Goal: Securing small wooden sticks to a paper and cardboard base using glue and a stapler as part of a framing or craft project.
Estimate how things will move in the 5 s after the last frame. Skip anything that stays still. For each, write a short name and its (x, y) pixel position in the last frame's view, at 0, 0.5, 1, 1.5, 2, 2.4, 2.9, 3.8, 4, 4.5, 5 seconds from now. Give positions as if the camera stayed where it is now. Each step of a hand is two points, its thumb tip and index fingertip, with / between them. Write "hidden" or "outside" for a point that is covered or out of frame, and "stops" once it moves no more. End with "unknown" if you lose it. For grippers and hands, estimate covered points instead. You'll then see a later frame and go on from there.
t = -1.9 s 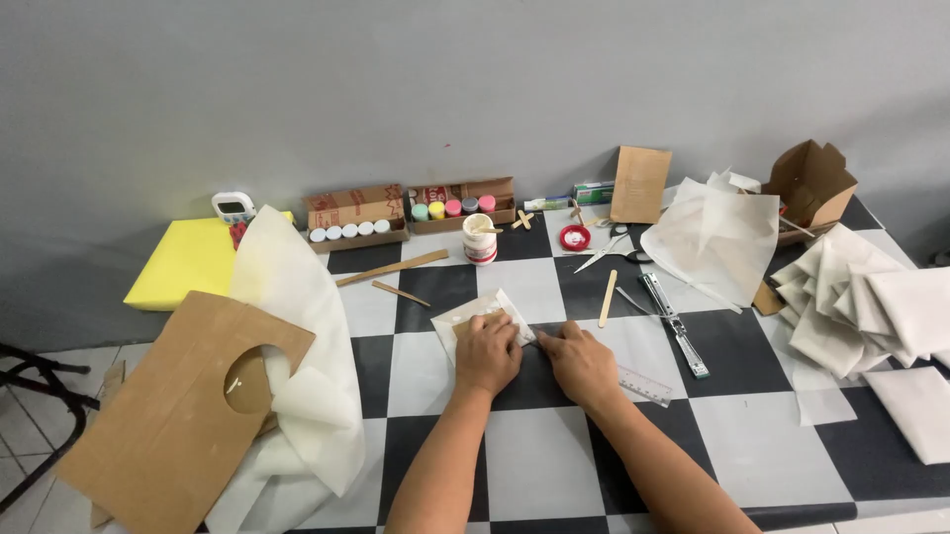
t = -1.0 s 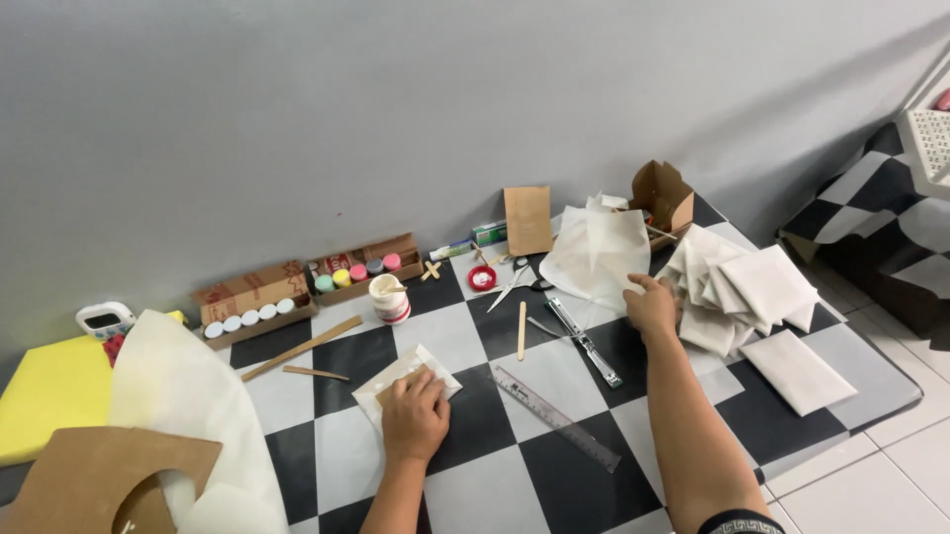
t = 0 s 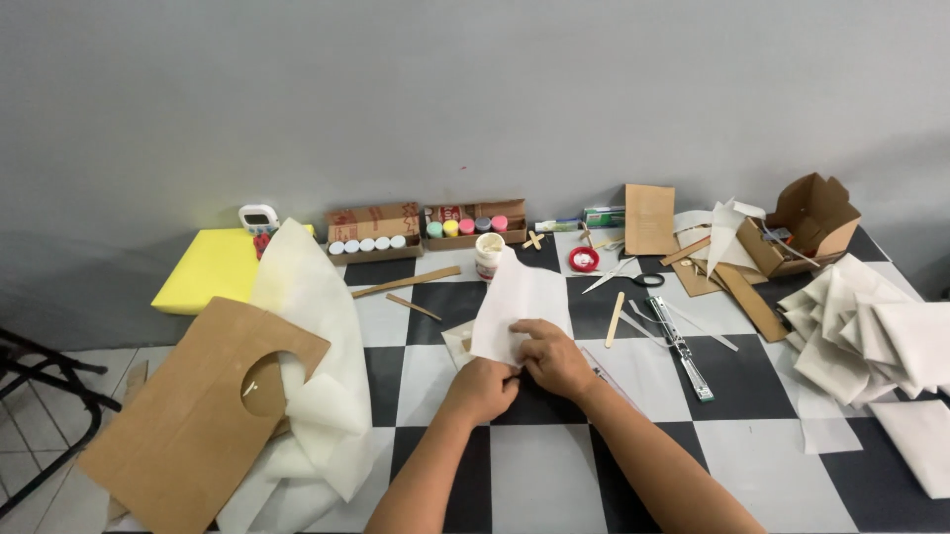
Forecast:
white-wrapped cardboard rectangle: (465, 344) (473, 348) (526, 334) (519, 381) (513, 377) (512, 374) (513, 378) (520, 373) (522, 373) stops
translucent white wrapping sheet: (520, 307) (485, 336) (537, 331) (529, 388) (521, 372) (520, 374) (523, 373) (522, 369) (522, 367) (529, 353) (528, 355)
left hand: (516, 380)/(507, 395) (472, 346)/(429, 339) (499, 364)/(512, 360) (509, 419)/(518, 415) (501, 411)/(508, 408) (482, 373)/(487, 355) (508, 425)/(486, 354) (538, 417)/(532, 371) (536, 412)/(531, 368) (529, 412)/(533, 361) (534, 407)/(533, 355)
right hand: (523, 357)/(522, 361) (509, 355)/(502, 350) (588, 283)/(550, 283) (553, 320)/(548, 314) (544, 319)/(528, 300) (507, 398)/(509, 344) (520, 389)/(501, 326) (543, 319)/(537, 300) (545, 319)/(537, 300) (531, 420)/(538, 433) (526, 441)/(535, 449)

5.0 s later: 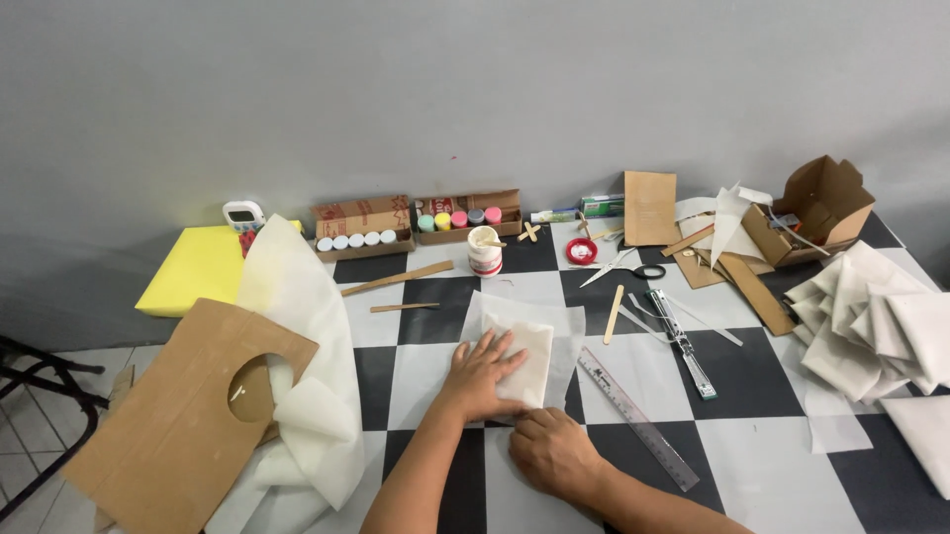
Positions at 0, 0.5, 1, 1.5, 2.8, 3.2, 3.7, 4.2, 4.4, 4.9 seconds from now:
white-wrapped cardboard rectangle: (518, 363) (510, 339) (511, 341) (512, 340) (502, 343) (508, 341) (507, 343) (504, 342) hidden hidden
translucent white wrapping sheet: (521, 353) (510, 333) (508, 335) stops
left hand: (527, 407)/(527, 352) (539, 357)/(515, 328) (535, 369)/(519, 329) (532, 369)/(517, 328) (461, 345)/(453, 339) (483, 339)/(486, 342) (491, 342)/(484, 320) (486, 343)/(489, 323) (508, 334)/(490, 321) (522, 354)/(503, 327)
right hand: (519, 442)/(528, 450) (584, 365)/(582, 367) (565, 327)/(562, 320) (551, 334)/(566, 297) (510, 338)/(514, 308) (510, 338)/(515, 309) (515, 337)/(514, 315) (522, 346)/(515, 319) (509, 341)/(510, 310) (526, 324)/(514, 312)

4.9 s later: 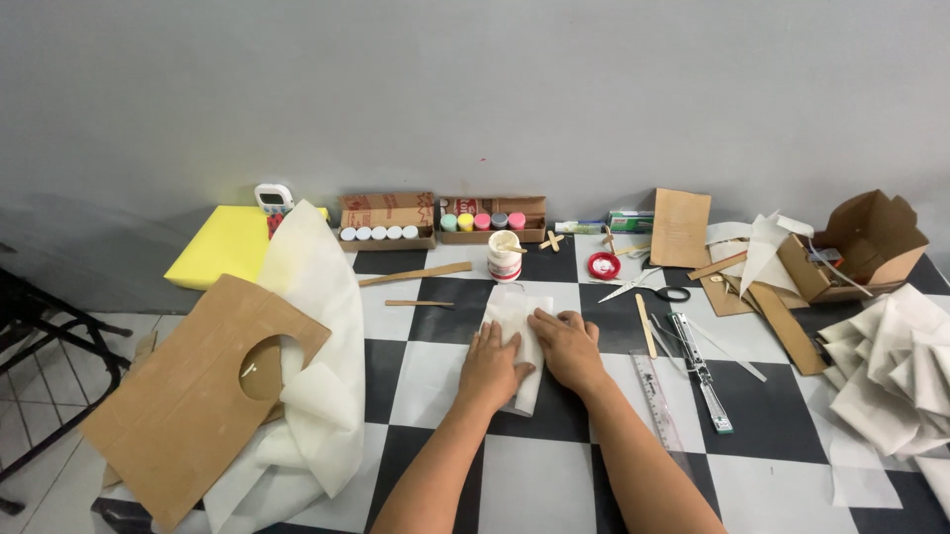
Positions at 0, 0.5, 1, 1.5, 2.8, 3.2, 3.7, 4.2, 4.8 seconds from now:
translucent white wrapping sheet: (517, 349) (492, 355) (496, 364) (499, 363) (495, 359) (483, 364) (487, 365) (494, 366) (501, 362)
left hand: (533, 365)/(517, 336) (509, 366)/(506, 328) (522, 362)/(514, 343) (519, 364)/(497, 333) (486, 367)/(461, 341) (475, 360)/(447, 338) (453, 359)/(439, 340) (534, 345)/(517, 316) (532, 371)/(510, 333)
right hand: (540, 336)/(530, 321) (525, 375)/(535, 360) (540, 367)/(545, 361) (527, 363)/(526, 336) (463, 354)/(477, 332) (490, 353)/(512, 322) (514, 348)/(528, 323) (517, 358)/(526, 324) (542, 345)/(546, 323)

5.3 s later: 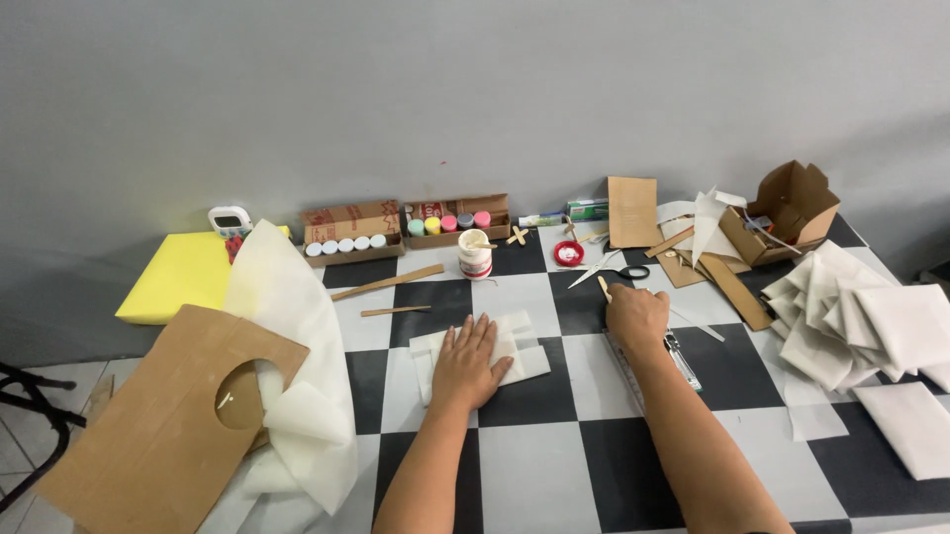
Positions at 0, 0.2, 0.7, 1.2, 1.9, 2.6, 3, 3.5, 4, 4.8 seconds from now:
wooden popsicle stick: (607, 292) (579, 280) (529, 326) (528, 331) (539, 310) (526, 328) (522, 328) (520, 327) (520, 326) (527, 323)
left hand: (513, 357)/(494, 326) (512, 355)/(494, 326) (509, 354)/(492, 324) (526, 377)/(493, 325) (526, 379)/(496, 324) (526, 373)/(497, 322) (524, 376)/(496, 325) (524, 371)/(496, 323) (516, 352)/(494, 323) (526, 376)/(498, 319)
right hand: (617, 305)/(610, 299) (598, 291)/(588, 288) (542, 328)/(535, 323) (541, 333)/(534, 328) (549, 314)/(547, 308) (537, 326)/(532, 324) (533, 330)/(528, 325) (531, 331)/(524, 326) (535, 328)/(525, 324) (546, 325)/(537, 320)

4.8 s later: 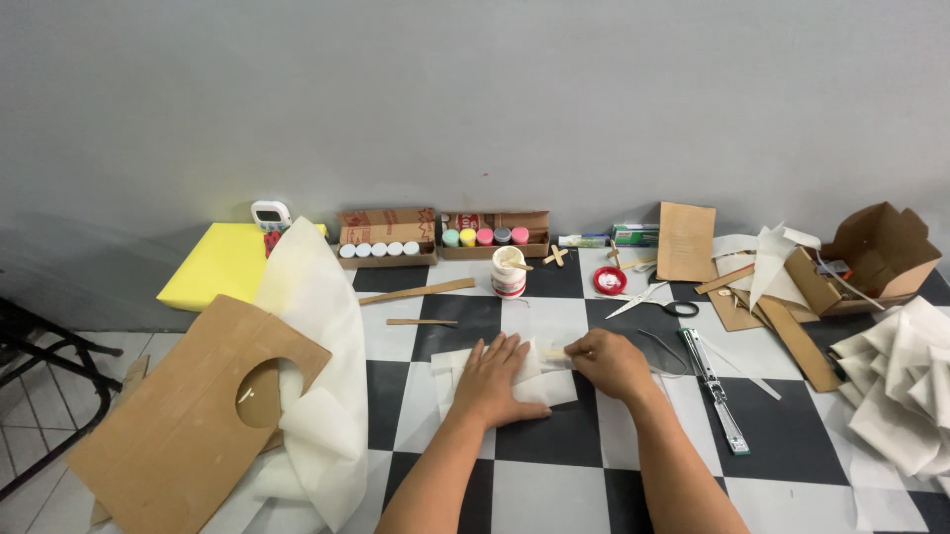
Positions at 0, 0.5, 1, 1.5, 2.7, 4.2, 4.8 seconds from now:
left hand: (552, 414)/(528, 346) (553, 406)/(527, 339) (550, 409)/(527, 346) (553, 410)/(527, 343) (554, 411)/(526, 345) (561, 403)/(526, 341) (555, 382)/(524, 342)
right hand: (579, 359)/(570, 352) (562, 363)/(548, 356) (582, 347)/(572, 339) (568, 359)/(559, 351) (582, 349)/(574, 340) (563, 355)/(551, 347) (581, 373)/(568, 363)

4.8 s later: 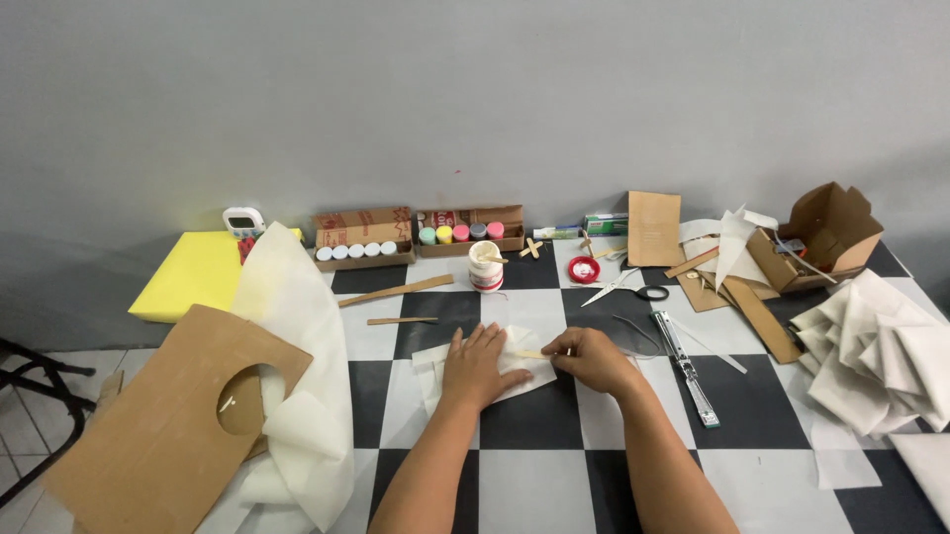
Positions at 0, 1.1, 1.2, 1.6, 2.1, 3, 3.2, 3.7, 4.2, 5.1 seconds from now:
wooden popsicle stick: (534, 355) (536, 360) (536, 359) (534, 358) (529, 360) (530, 351) (548, 328) (539, 369) (546, 363) (538, 370)
left hand: (534, 370)/(503, 334) (516, 356)/(519, 345) (515, 355)/(517, 347) (511, 357)/(519, 354) (514, 359)/(523, 351) (516, 354)/(518, 344) (516, 353)/(518, 345) (514, 351)/(514, 337) (516, 350)/(519, 339) (517, 354)/(521, 333)
right hand: (558, 359)/(546, 351) (560, 361)/(545, 358) (560, 361)/(546, 358) (560, 362)/(547, 358) (541, 369)/(531, 366) (548, 350)/(540, 349) (570, 337)/(557, 330) (559, 396)/(546, 382) (573, 388)/(557, 371) (556, 368)/(542, 367)

